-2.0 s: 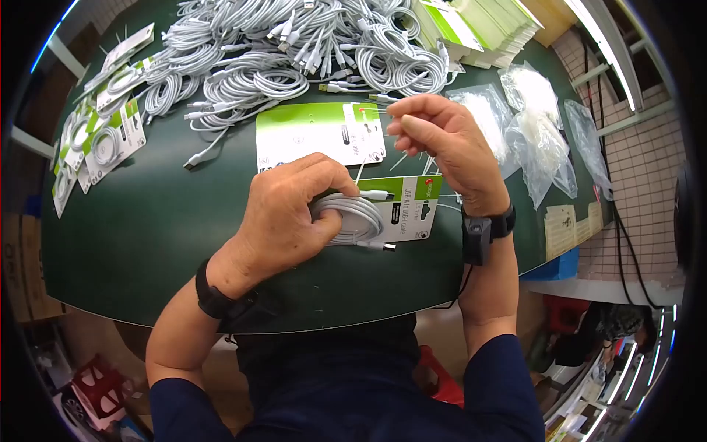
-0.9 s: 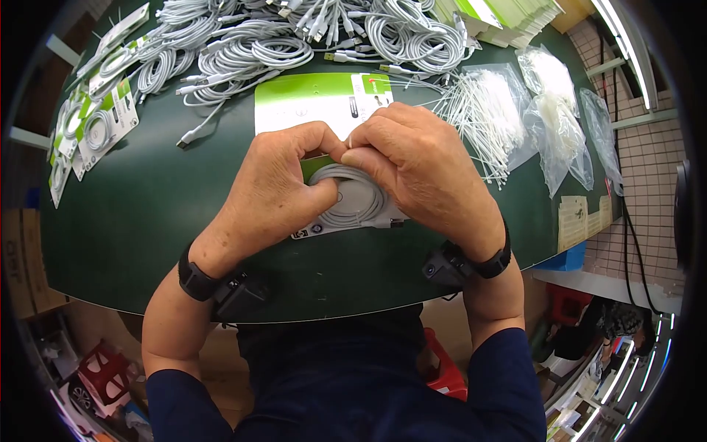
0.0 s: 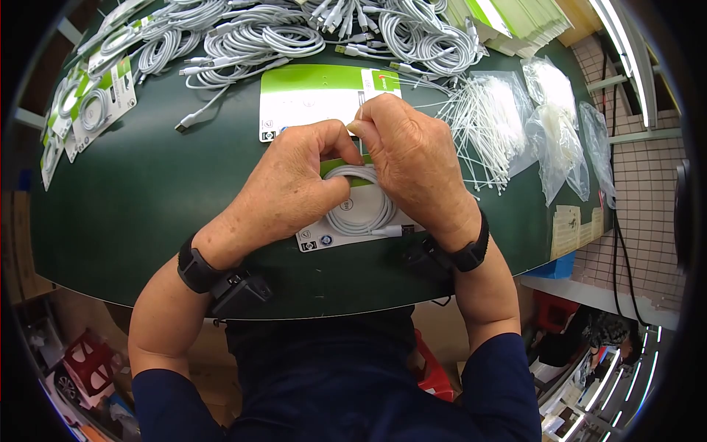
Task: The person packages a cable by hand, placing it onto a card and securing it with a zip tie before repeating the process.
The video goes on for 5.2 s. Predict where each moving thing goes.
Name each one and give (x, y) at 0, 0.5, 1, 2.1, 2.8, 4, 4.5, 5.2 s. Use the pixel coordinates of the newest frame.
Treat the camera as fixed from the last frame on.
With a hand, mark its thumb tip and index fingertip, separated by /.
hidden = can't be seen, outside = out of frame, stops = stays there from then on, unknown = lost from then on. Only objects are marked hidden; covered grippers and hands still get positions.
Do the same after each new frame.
green and white packaging card: (362, 201) (364, 202) (363, 202) (351, 184) (340, 174) (337, 176) (344, 177) (378, 173)
coiled white USB cable: (359, 201) (359, 202) (358, 202) (342, 185) (329, 176) (325, 178) (330, 180) (343, 182)
white zip tie: (360, 141) (366, 142) (367, 143) (355, 177) (347, 160) (342, 159) stops
left hand: (338, 181)/(350, 169) (340, 185)/(350, 171) (339, 187)/(350, 174) (319, 167)/(342, 151) (305, 159)/(332, 140) (305, 160)/(331, 142) (310, 161)/(335, 146) (313, 164)/(345, 145)
right hand: (358, 127)/(367, 124) (366, 112)/(376, 115) (369, 109)/(378, 110) (372, 177)/(358, 161) (358, 188)/(359, 194) (353, 170)/(349, 172) (355, 188)/(338, 175) (382, 168)/(361, 127)

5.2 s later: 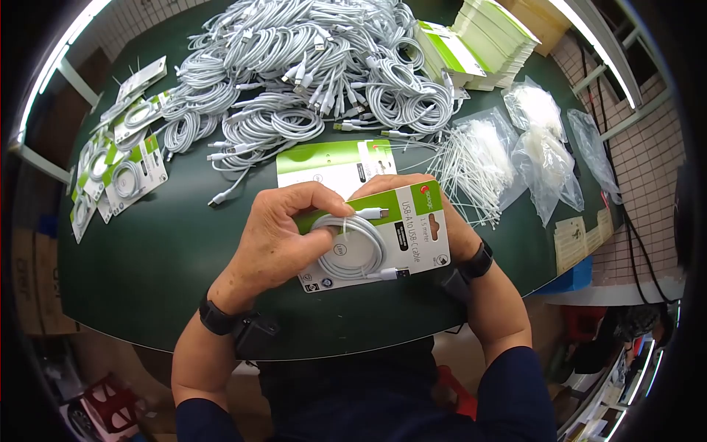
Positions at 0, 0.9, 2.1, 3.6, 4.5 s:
green and white packaging card: (373, 236) (382, 245) (373, 195) (341, 202) (348, 191)
coiled white USB cable: (348, 246) (360, 250) (349, 217) (338, 202) (345, 189)
left hand: (325, 235)/(346, 218) (341, 242)/(368, 219) (333, 212)/(346, 175) (328, 196)/(318, 166) (353, 223)/(360, 213)
right hand: (376, 232)/(357, 202) (373, 201)/(383, 196) (399, 163)/(396, 157) (358, 198)/(364, 184) (367, 188)/(371, 173)

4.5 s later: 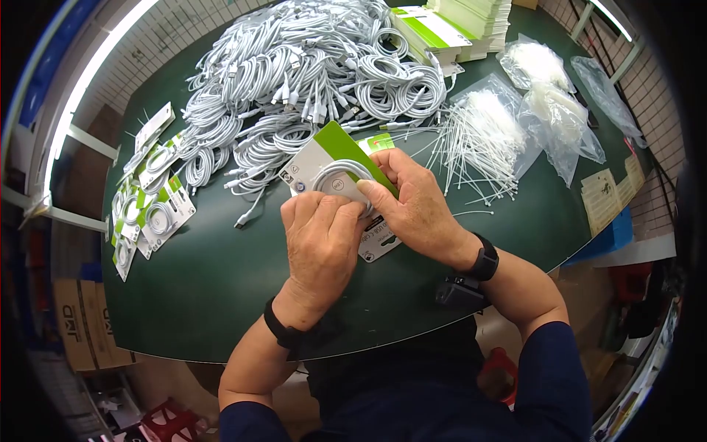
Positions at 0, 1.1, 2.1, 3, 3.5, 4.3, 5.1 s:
green and white packaging card: (347, 191) (333, 196) (338, 193) (348, 191) (344, 200) (300, 171) (318, 181)
coiled white USB cable: (344, 190) (338, 196) (343, 216) (351, 208) (352, 204) (311, 183) (327, 189)
left hand: (359, 220)/(360, 210) (317, 194)/(322, 190) (340, 208)/(335, 191) (347, 211)/(339, 201) (335, 202)/(339, 182) (273, 189)/(273, 170) (304, 201)/(296, 178)
right hand: (364, 185)/(367, 170) (361, 194)/(360, 174) (347, 196)/(341, 188) (367, 166)/(383, 167) (378, 155)/(388, 149) (425, 150)/(427, 137) (426, 136)/(431, 130)

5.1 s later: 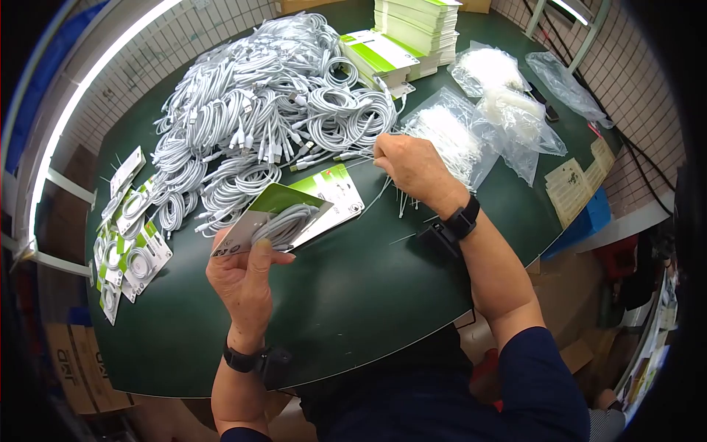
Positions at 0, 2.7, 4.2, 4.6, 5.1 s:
green and white packaging card: (274, 221) hidden (269, 246) (274, 245) (319, 287)
white zip tie: hidden hidden (243, 216) (249, 217) (310, 240)
white zip tie: (360, 162) hidden (341, 279) (331, 275) (348, 268)
left hand: (262, 242)/(254, 220) (355, 207)/(350, 199) (303, 268)/(273, 271) (307, 270)/(278, 270) (328, 288)/(318, 294)
right hand: (378, 162)/(382, 156) (338, 156)/(349, 162) (316, 275)/(310, 272) (314, 270)/(305, 269) (341, 294)/(332, 284)

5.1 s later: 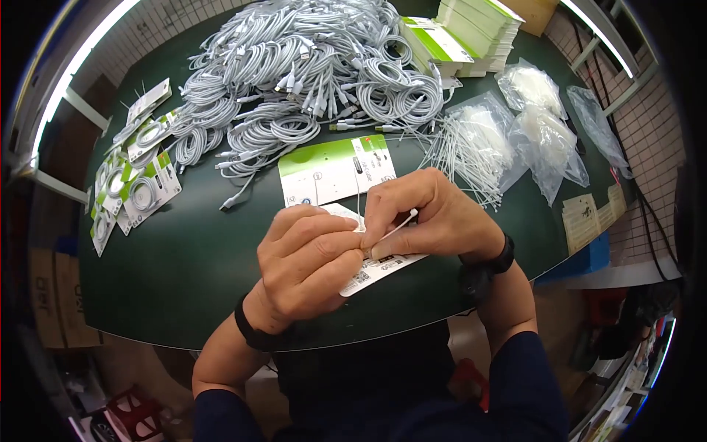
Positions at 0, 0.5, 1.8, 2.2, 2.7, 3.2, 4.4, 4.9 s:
green and white packaging card: (356, 245) (344, 220) (327, 212) (325, 207) (329, 208) (343, 220) hidden (336, 212)
coiled white USB cable: hidden (350, 235) (332, 212) (332, 213) (335, 213) (346, 224) hidden (343, 231)
white zip tie: (391, 231) (333, 152) (327, 211) (329, 218) (339, 244) (341, 205) (344, 212) (345, 215)
left hand: (364, 249)/(354, 253) (314, 198)/(322, 183) (311, 195)/(318, 181) (310, 199)/(316, 180) (315, 202)/(320, 184) (332, 209)/(332, 181) unknown
right hand: (376, 257)/(371, 244) (371, 184)/(371, 176) (335, 240)/(337, 240) (332, 250)/(347, 248) (334, 234)/(336, 231) (349, 201)/(348, 192) (352, 210)/(345, 207) (351, 205)/(343, 203)

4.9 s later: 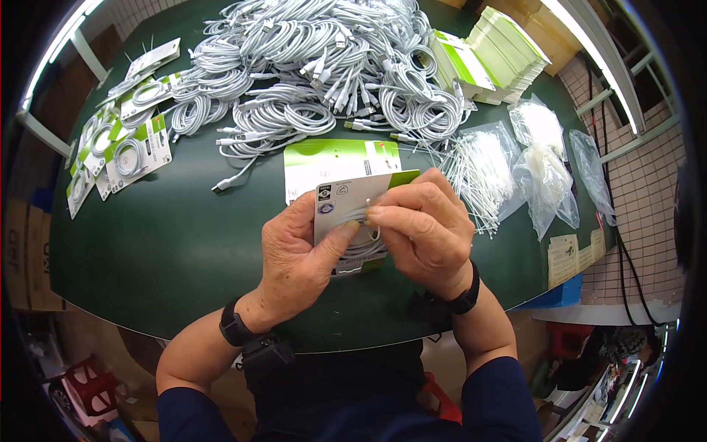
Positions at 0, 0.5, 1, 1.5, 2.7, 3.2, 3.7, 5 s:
green and white packaging card: (356, 219) (357, 223) (366, 234) hidden (329, 222) (356, 198) (348, 193) (114, 104)
coiled white USB cable: (360, 240) (360, 243) (368, 247) hidden (334, 227) (357, 190) (349, 187) (111, 106)
white zip tie: (370, 224) (370, 230) (370, 233) (387, 246) hidden hidden hidden hidden
right hand: (374, 214)/(374, 212) (376, 220)/(369, 213) (413, 167)/(409, 161) (401, 214)/(387, 212) (387, 181)/(387, 169) (372, 184)/(365, 163) (372, 188)/(371, 162) (356, 209)/(351, 191)

